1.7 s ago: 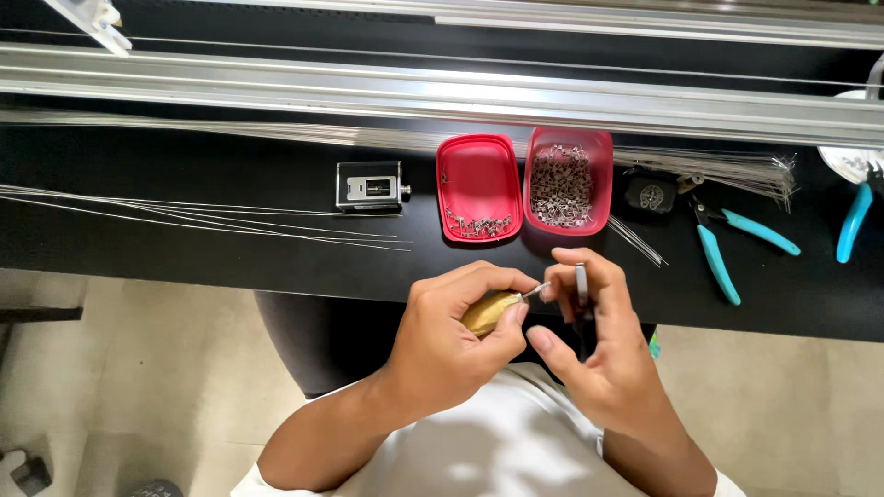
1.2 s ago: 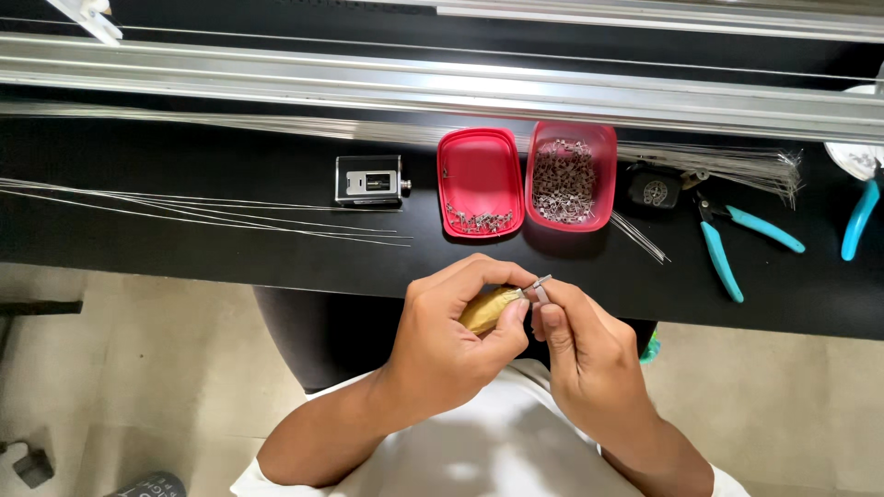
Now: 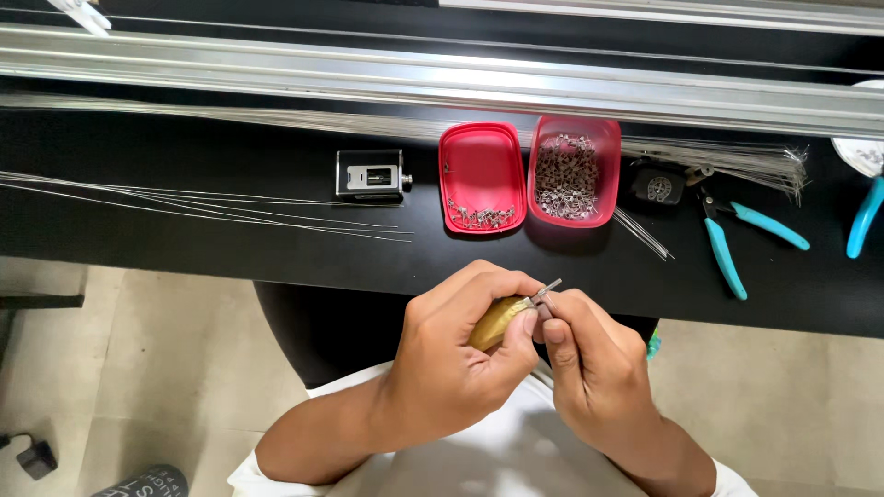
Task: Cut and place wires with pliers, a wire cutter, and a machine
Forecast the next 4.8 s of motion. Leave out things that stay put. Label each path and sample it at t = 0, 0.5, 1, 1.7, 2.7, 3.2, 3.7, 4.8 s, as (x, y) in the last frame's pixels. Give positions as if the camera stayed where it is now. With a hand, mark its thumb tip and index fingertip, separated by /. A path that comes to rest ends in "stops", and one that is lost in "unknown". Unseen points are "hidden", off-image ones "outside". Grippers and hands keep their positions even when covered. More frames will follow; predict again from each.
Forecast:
wooden-handled awl tool: (506, 316) (512, 317) (509, 315) (501, 285) (492, 200) (491, 215) (454, 188) (502, 309)
dark-handled needle-nose pliers: (544, 316) (550, 314) (554, 317) (600, 295) (617, 308) (607, 306) (587, 299) (617, 282)
left hand: (527, 312)/(535, 295) (533, 316)/(543, 297) (532, 315)/(541, 296) (530, 286)/(536, 277) (502, 209)/(493, 210) (483, 225)/(474, 224) (490, 192)/(490, 193) (533, 305)/(552, 287)
right hand: (556, 329)/(537, 316) (560, 327)/(547, 323) (565, 320)/(542, 331) (581, 310)/(578, 306) (603, 325)/(582, 269) (595, 323)/(572, 271) (577, 319)/(552, 268) (570, 279)/(563, 271)

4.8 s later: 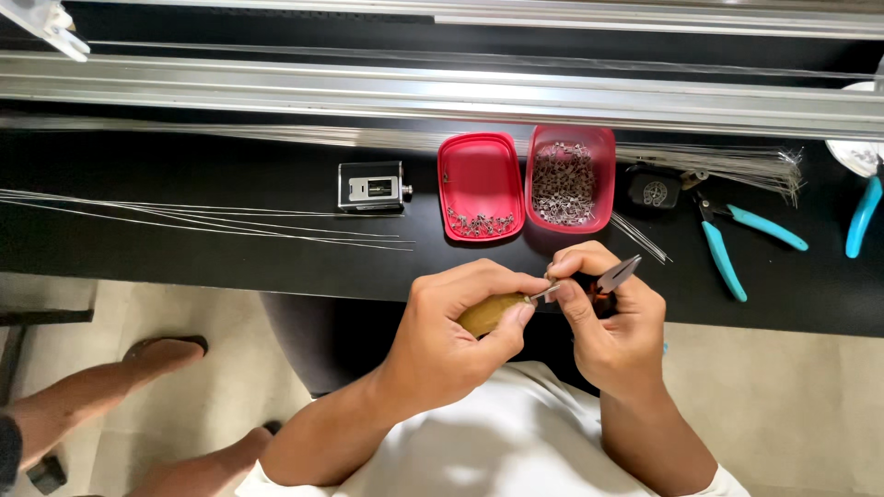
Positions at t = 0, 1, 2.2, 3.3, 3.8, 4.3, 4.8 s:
wooden-handled awl tool: (497, 311) (486, 308) (499, 310) (496, 318) (478, 241) (465, 205) (446, 196)
dark-handled needle-nose pliers: (609, 283) (539, 291) (537, 307) (540, 312) (557, 298) (540, 302) (563, 299)
left hand: (527, 306)/(544, 288) (514, 300)/(525, 286) (512, 305)/(523, 284) (516, 320)/(526, 300) (493, 248)/(503, 238) (473, 211)/(463, 220) (471, 193)/(472, 204)
right hand: (563, 281)/(557, 274) (551, 316)/(536, 287) (548, 318)/(530, 298) (551, 320)/(541, 344) (567, 309)/(541, 314) (545, 316)/(527, 318) (539, 303)/(540, 315)

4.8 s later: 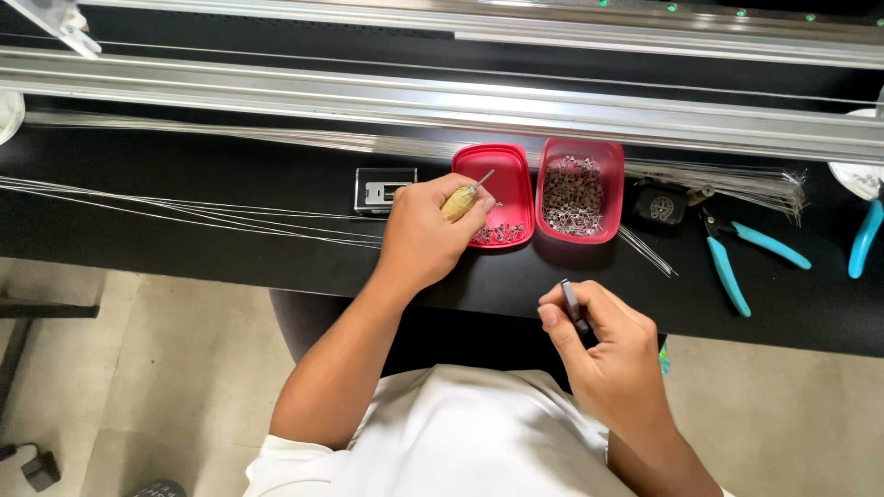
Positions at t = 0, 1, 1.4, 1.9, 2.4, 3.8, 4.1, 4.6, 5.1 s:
wooden-handled awl tool: (461, 202) (506, 319) (492, 315) (495, 322) (507, 314) (495, 316) (503, 309) (503, 201) (485, 206)
dark-handled needle-nose pliers: (573, 305) (613, 293) (586, 306) (545, 310) (542, 312) (538, 313) (543, 306) (586, 308) (592, 303)
left hand: (486, 200)/(486, 210) (534, 319)/(554, 302) (511, 311)/(527, 288) (515, 316)/(526, 300) (510, 306)/(529, 295) (520, 316)/(526, 301) (524, 311)/(533, 300) (501, 218)/(512, 180) (492, 213)/(493, 206)
right hand: (550, 308)/(551, 320) (573, 298)/(567, 297) (569, 332)/(568, 281) (554, 321)/(532, 306) (553, 322)/(534, 326) (548, 324)/(527, 330) (554, 313)/(536, 326) (587, 314)/(568, 326) (567, 304)/(572, 317)

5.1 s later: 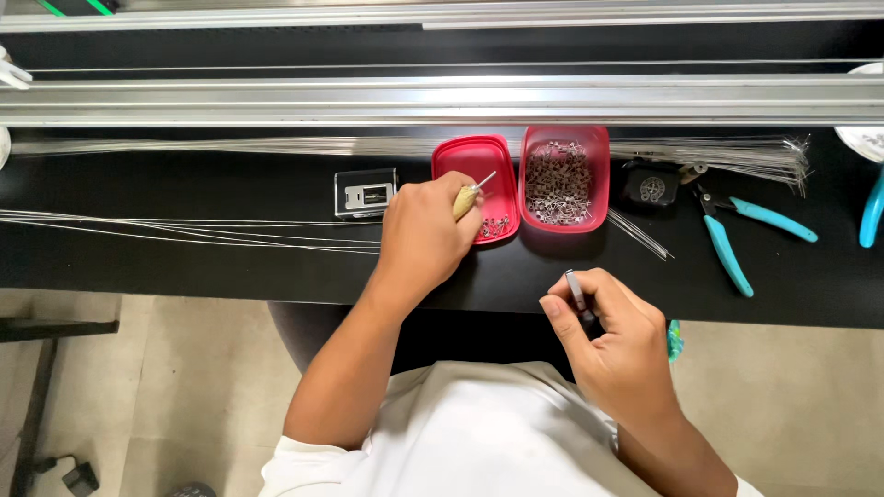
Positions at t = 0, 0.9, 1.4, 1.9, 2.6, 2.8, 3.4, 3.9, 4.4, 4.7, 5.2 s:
wooden-handled awl tool: (466, 200) (501, 291) (506, 308) (492, 312) (471, 303) (477, 309) (492, 308) (483, 319) (485, 325) (487, 326) (477, 315)
dark-handled needle-nose pliers: (576, 294) (640, 294) (626, 289) (613, 290) (566, 300) (537, 298) (538, 307) (524, 312) (526, 316) (525, 315) (543, 304)
left hand: (473, 207)/(474, 199) (539, 301)/(547, 254) (534, 306)/(551, 270) (521, 306)/(538, 277) (491, 297)/(503, 273) (496, 304)/(509, 280) (500, 306)/(507, 286) (500, 314)/(504, 293) (504, 324)/(512, 303) stops
right hand: (550, 297)/(558, 310) (581, 283)/(587, 261) (570, 277)/(572, 268) (550, 283)/(564, 269) (546, 316)/(542, 279) (543, 310)/(521, 288) (549, 314)/(524, 313) (534, 323)/(520, 317) (537, 325)/(525, 336) (535, 324)/(526, 341) (555, 308)/(534, 325)

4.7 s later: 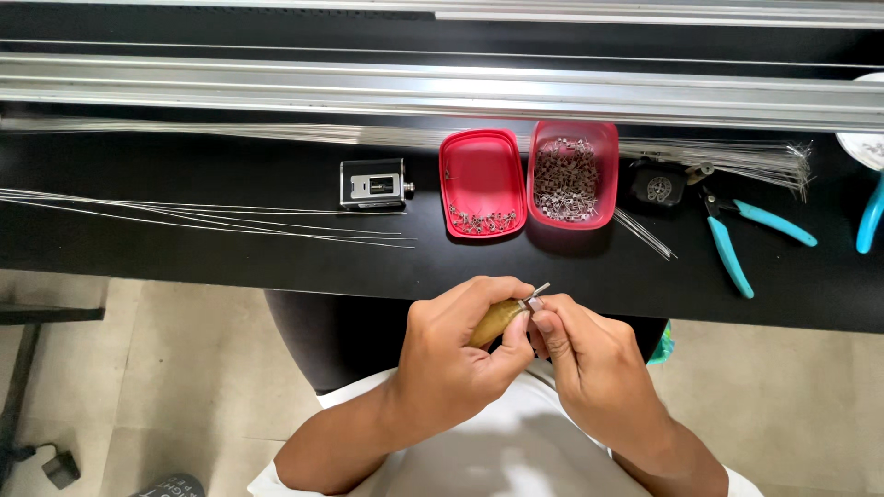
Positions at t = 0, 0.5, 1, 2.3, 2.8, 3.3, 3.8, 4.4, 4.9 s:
wooden-handled awl tool: (500, 319) (488, 308) (502, 202) (480, 303) (474, 313) (476, 307) (485, 309) (483, 316) (483, 322)
dark-handled needle-nose pliers: (535, 309) (554, 299) (601, 299) (575, 271) (583, 282) (557, 293) (525, 302) stops
left hand: (516, 318)/(522, 296) (512, 312)/(525, 293) (512, 208)/(546, 164) (511, 287)/(515, 288) (500, 311)/(514, 286) (493, 302)/(505, 282) (491, 304)/(503, 290) (495, 311)/(500, 294) (502, 317)/(510, 297)
right hand: (546, 319)/(534, 336) (567, 303)/(543, 320) (587, 331)/(572, 298) (541, 282)/(531, 271) (535, 287)/(531, 281) (539, 322)/(536, 265) (537, 313)/(517, 306) (530, 321)/(515, 315) (534, 319)/(522, 322)

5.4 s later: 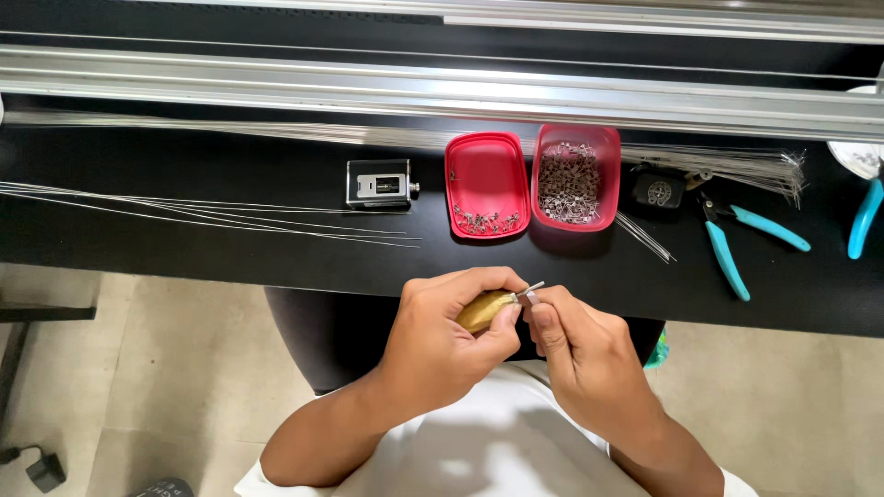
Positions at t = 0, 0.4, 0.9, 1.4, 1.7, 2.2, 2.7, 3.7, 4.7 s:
wooden-handled awl tool: (488, 308) (521, 222) (497, 205) (464, 192) (460, 207) (499, 313) (507, 316) (519, 295) (501, 317)
dark-handled needle-nose pliers: (533, 301) (572, 290) (562, 297) (570, 286) (582, 276) (617, 286) (611, 286) (541, 297) (536, 309)
left hand: (507, 312)/(521, 298) (536, 226)/(564, 203) (494, 217)/(484, 222) (498, 190)/(497, 198) (499, 210)/(500, 203) (543, 318)/(541, 280) (530, 316)/(546, 291) (511, 292)/(530, 280) (521, 315)/(530, 296)
right hand: (544, 310)/(529, 324) (582, 297)/(556, 305) (568, 308)/(547, 317) (559, 296)/(549, 297) (556, 282)/(551, 277) (574, 289)/(567, 286) (554, 297)/(562, 274) (552, 311)/(528, 295) (548, 316)/(539, 337)

